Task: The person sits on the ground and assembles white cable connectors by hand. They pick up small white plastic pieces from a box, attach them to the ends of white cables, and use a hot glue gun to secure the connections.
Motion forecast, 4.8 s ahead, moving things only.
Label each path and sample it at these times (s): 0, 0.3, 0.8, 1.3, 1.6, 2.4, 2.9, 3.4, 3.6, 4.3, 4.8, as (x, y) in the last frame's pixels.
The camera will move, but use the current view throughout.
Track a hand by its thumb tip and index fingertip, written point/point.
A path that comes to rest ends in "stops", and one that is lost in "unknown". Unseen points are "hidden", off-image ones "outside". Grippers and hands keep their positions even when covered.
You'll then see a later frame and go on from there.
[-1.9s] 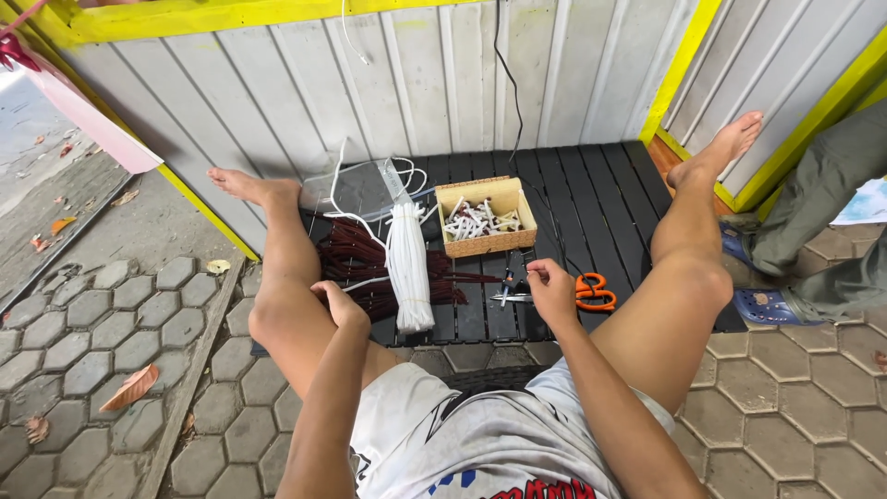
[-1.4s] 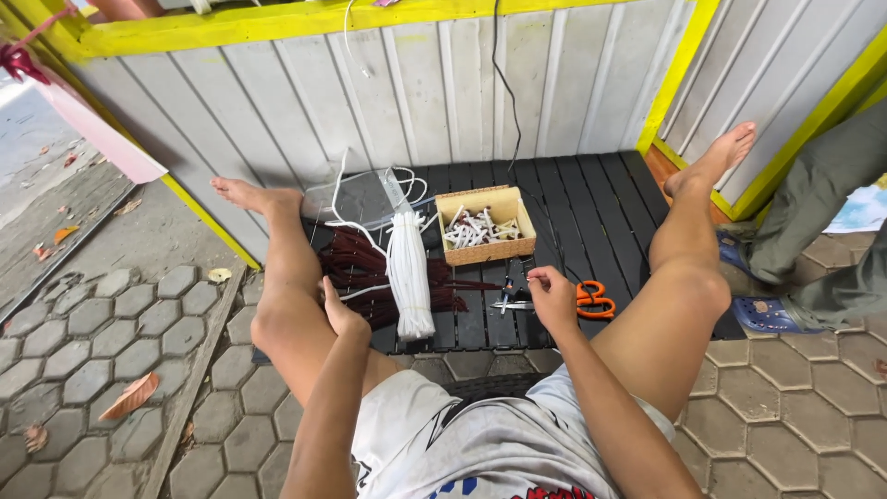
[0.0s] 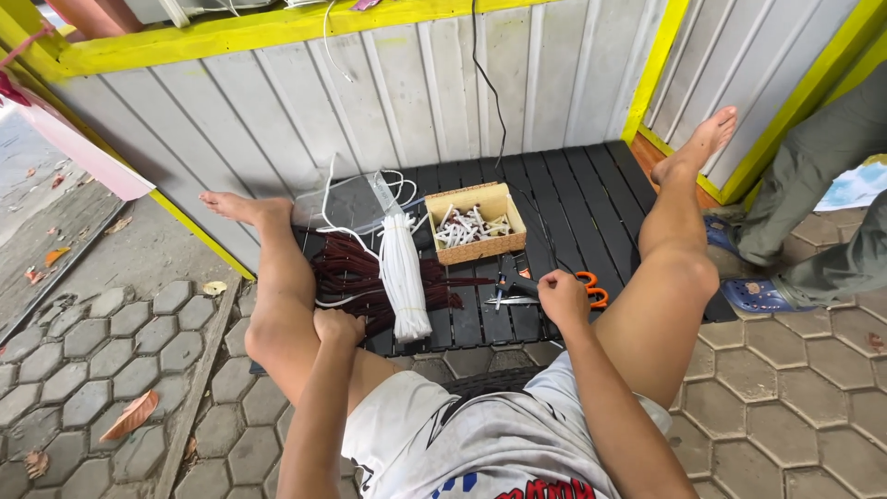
left hand: (363, 315)/(343, 328) (362, 316)/(326, 319) (366, 294)/(356, 294) (397, 291)/(393, 298) (552, 331)/(544, 328) (513, 329)/(514, 329) stops
right hand: (542, 284)/(539, 285) (537, 285)/(533, 286) (534, 276)/(529, 273) (726, 210)/(707, 216) (602, 132)/(616, 138) (597, 208)/(614, 178) (599, 211)/(616, 185) (600, 216)/(616, 189) (599, 219)/(613, 201) stops

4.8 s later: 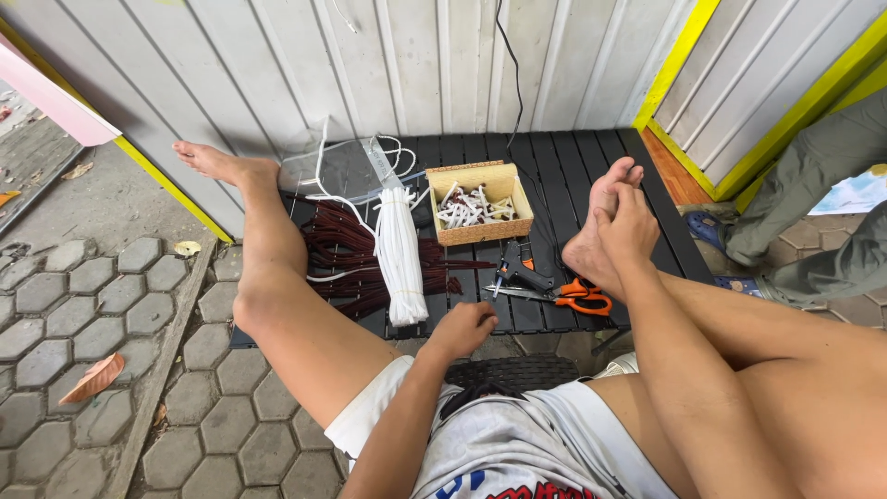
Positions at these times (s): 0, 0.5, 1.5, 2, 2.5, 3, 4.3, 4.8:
left hand: (494, 319)/(494, 320) (495, 318)/(493, 320) (495, 319)/(493, 322) (494, 319)/(493, 320) (494, 320)/(493, 322) (492, 317)/(490, 317) (327, 297)/(319, 301) (353, 269)/(341, 287)
right hand: (595, 210)/(611, 188) (596, 210)/(615, 185) (596, 212)/(619, 181) (596, 212)/(616, 183) (600, 212)/(611, 185) (600, 209)/(611, 187) (543, 256)/(546, 248) (538, 258)/(540, 251)

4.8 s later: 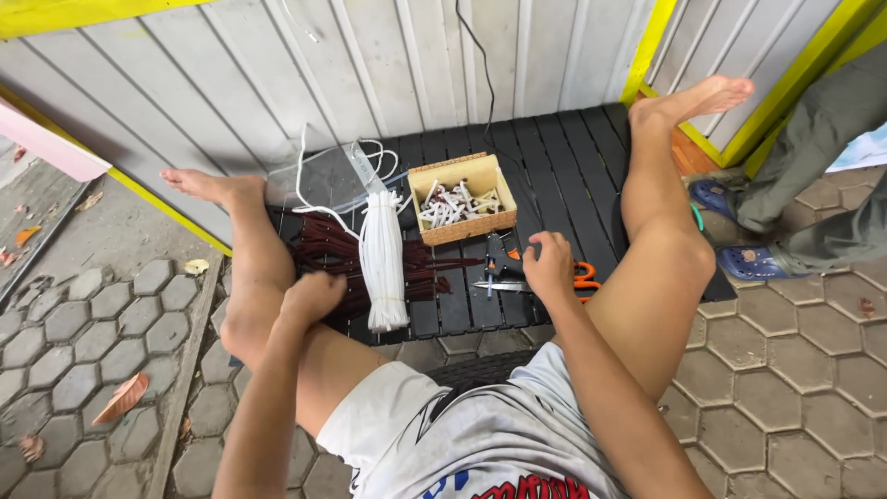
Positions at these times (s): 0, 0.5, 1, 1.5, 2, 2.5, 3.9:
left hand: (344, 279)/(335, 297) (440, 293)/(444, 281) (443, 297)/(446, 290) (461, 316)/(463, 303) (468, 333)/(468, 319) (464, 323)/(463, 318) (463, 315)/(465, 315)
right hand: (529, 251)/(530, 243) (475, 285)/(470, 281) (508, 271)/(503, 268) (500, 292)/(495, 289) (559, 302)/(545, 272) (574, 280)/(556, 247) (593, 267)/(584, 270)

